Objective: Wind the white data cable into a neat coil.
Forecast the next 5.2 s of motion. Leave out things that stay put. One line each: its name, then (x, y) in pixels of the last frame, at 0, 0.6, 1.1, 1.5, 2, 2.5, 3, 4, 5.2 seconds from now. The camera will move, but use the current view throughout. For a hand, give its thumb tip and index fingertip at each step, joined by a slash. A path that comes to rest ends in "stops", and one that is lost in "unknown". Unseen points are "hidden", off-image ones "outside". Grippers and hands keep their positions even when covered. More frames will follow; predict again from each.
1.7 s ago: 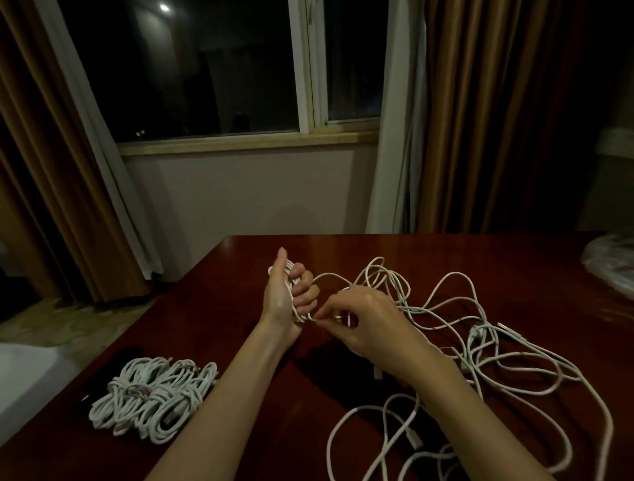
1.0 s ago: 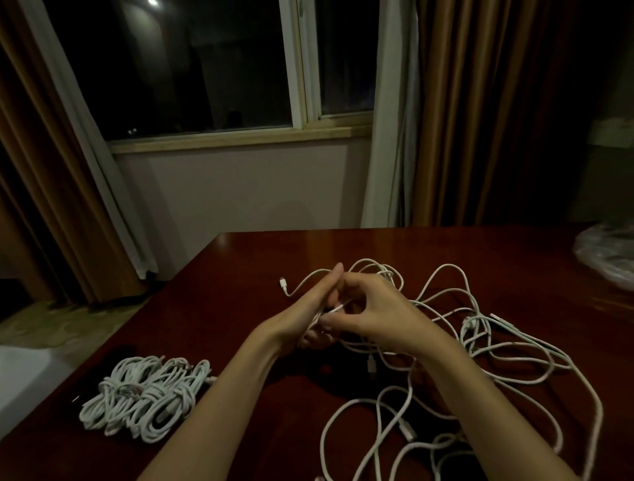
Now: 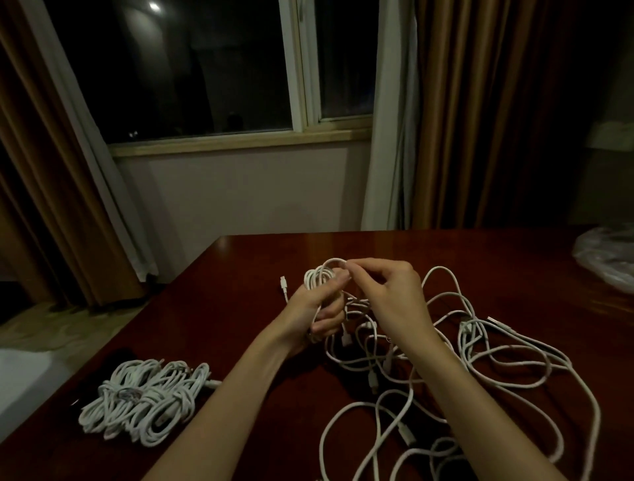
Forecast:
white data cable: (319, 284) (290, 271) (334, 273) (335, 270) (312, 284) (332, 310) (333, 287) stops
left hand: (346, 270)/(356, 305) (296, 242)/(317, 250) (369, 277)/(371, 267) (367, 272)/(371, 265) (337, 282)/(322, 297) (368, 331)/(372, 317) (317, 264)/(328, 296) (317, 259)/(318, 300) (325, 265)/(325, 302)
right hand: (348, 263)/(337, 258) (356, 286)/(347, 279) (386, 239)/(372, 247) (378, 240)/(361, 256) (338, 261)/(334, 231) (331, 273)/(342, 298) (336, 285)/(359, 313) (318, 301)/(325, 321) (321, 293)/(321, 309)

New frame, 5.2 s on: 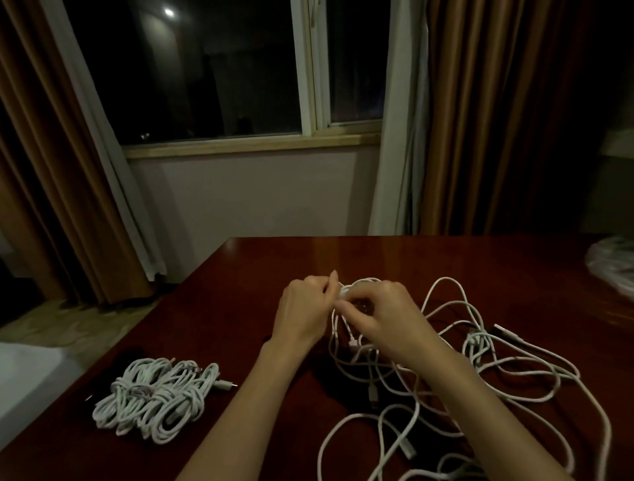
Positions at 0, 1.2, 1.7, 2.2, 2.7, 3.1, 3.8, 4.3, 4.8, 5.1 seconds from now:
white data cable: (344, 294) (348, 294) (366, 307) (351, 284) (360, 308) (366, 292) (356, 289) (357, 279) (352, 290) (365, 314)
left hand: (334, 270)/(333, 306) (339, 277)/(339, 301) (377, 288)/(365, 323) (334, 258)/(351, 283) (345, 275)/(342, 312) (364, 271)/(357, 282) (340, 279)/(356, 304) (349, 264)/(352, 275) (339, 281)/(352, 302) (349, 281)/(362, 310)
right hand: (330, 297)/(330, 313) (334, 293)/(327, 314) (356, 282)/(352, 299) (344, 295)/(342, 324) (335, 288)/(343, 300) (358, 286)/(353, 291) (342, 301)/(342, 318) (363, 281)/(353, 286) (340, 298)/(348, 317) (354, 286)/(351, 287)

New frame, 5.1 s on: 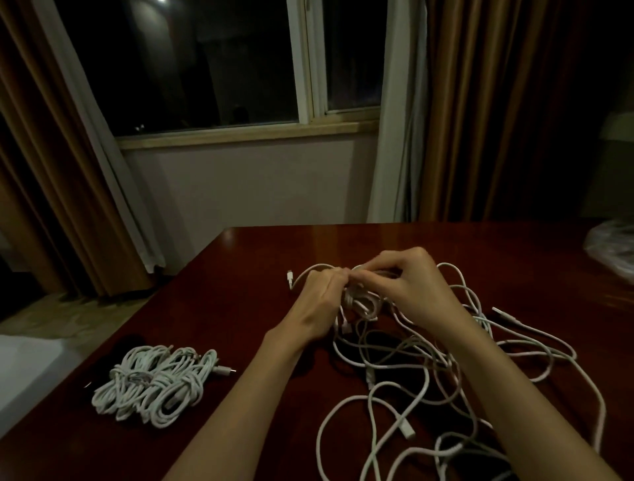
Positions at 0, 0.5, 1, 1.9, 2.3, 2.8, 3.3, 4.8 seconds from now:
white data cable: (363, 299) (354, 252) (347, 253) (363, 258) (367, 263) (353, 262) (373, 270) (195, 403)
left hand: (347, 266)/(359, 295) (354, 251)/(361, 266) (346, 252)/(354, 254) (362, 257)/(371, 250) (374, 267)/(380, 251) (352, 257)/(365, 251) (364, 274)/(374, 251) (208, 388)/(216, 378)
right hand: (352, 271)/(349, 271) (357, 271)/(352, 272) (351, 266)/(339, 256) (368, 257)/(365, 268) (371, 256)/(366, 252) (354, 267)/(353, 249) (378, 255)/(387, 247) (210, 380)/(223, 371)

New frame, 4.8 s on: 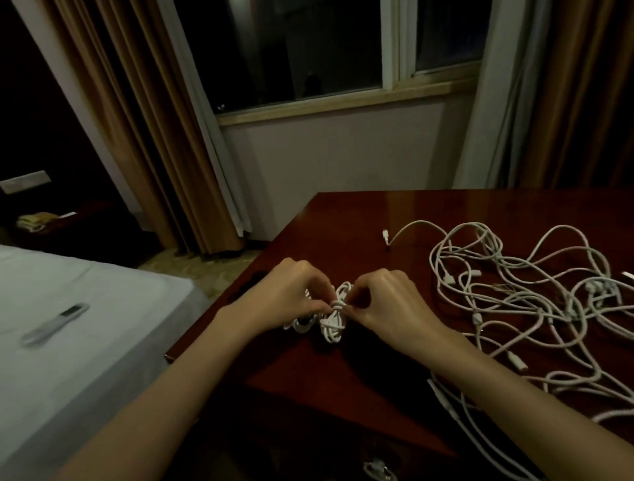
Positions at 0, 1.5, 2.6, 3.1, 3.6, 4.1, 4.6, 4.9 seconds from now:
white data cable: (336, 311) (349, 305) stops
white data cable: hidden (481, 343) (515, 266) (497, 272) (500, 266) (509, 249) (520, 229) (504, 232)
left hand: (334, 309)/(340, 303) (476, 333)/(465, 330) (509, 260)/(508, 259) (498, 276)/(487, 271) (500, 250)/(502, 255) (497, 234)/(493, 221) (509, 241)/(517, 234) (506, 228)/(505, 224)
right hand: (337, 303)/(344, 299) (486, 352)/(466, 314) (525, 264)/(523, 257) (506, 253)/(497, 257) (495, 279)/(495, 275) (512, 257)/(503, 256) (554, 208)/(549, 209) (495, 246)/(489, 243)

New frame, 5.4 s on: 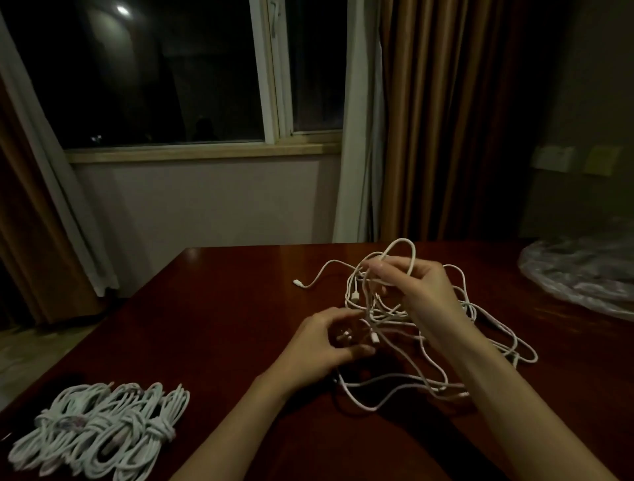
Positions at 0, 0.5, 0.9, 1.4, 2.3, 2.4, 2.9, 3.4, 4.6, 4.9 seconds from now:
white data cable: (374, 283) (346, 279) (308, 295) (305, 302) (317, 261) (320, 254) (317, 262) (310, 279) (341, 297) (304, 294)
left hand: (375, 344)/(373, 309) (362, 298)/(376, 315) (298, 267)/(320, 277) (306, 277)/(322, 289) (278, 272)/(290, 279) (294, 275)/(301, 285) (373, 307)/(380, 305) (296, 264)/(306, 267) (357, 308)/(351, 263) (300, 267)/(314, 274)
right hand: (370, 264)/(359, 268) (363, 256)/(347, 254) (323, 329)/(326, 345) (364, 300)/(366, 307) (373, 294)/(366, 280) (384, 274)/(377, 258) (358, 275)/(362, 261) (351, 308)/(345, 305) (344, 301)/(341, 295) (361, 282)/(352, 268)

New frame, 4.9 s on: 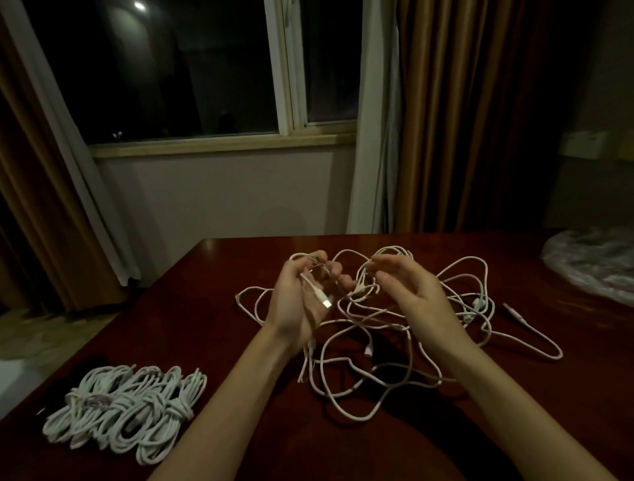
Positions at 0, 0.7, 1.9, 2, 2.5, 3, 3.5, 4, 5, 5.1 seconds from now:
white data cable: (317, 283) (291, 292) (350, 309) (345, 299) (354, 309) (342, 297) (317, 290) (301, 288) (347, 303) (349, 303)
left hand: (314, 256)/(327, 263) (280, 250)/(298, 262) (355, 283)/(385, 302) (345, 278)/(374, 299) (365, 282)/(391, 292) (340, 265)/(374, 263) (311, 257)/(332, 248) (297, 253)/(321, 246) (348, 273)/(370, 306) (352, 272)/(369, 304)
right hand: (375, 271)/(365, 258) (358, 311)/(354, 309) (359, 290)/(360, 291) (365, 287)/(360, 278) (366, 285)/(364, 283) (371, 275)/(367, 269) (353, 293)/(347, 288) (346, 315)/(341, 313) (332, 313)/(345, 300) (338, 306)/(352, 295)

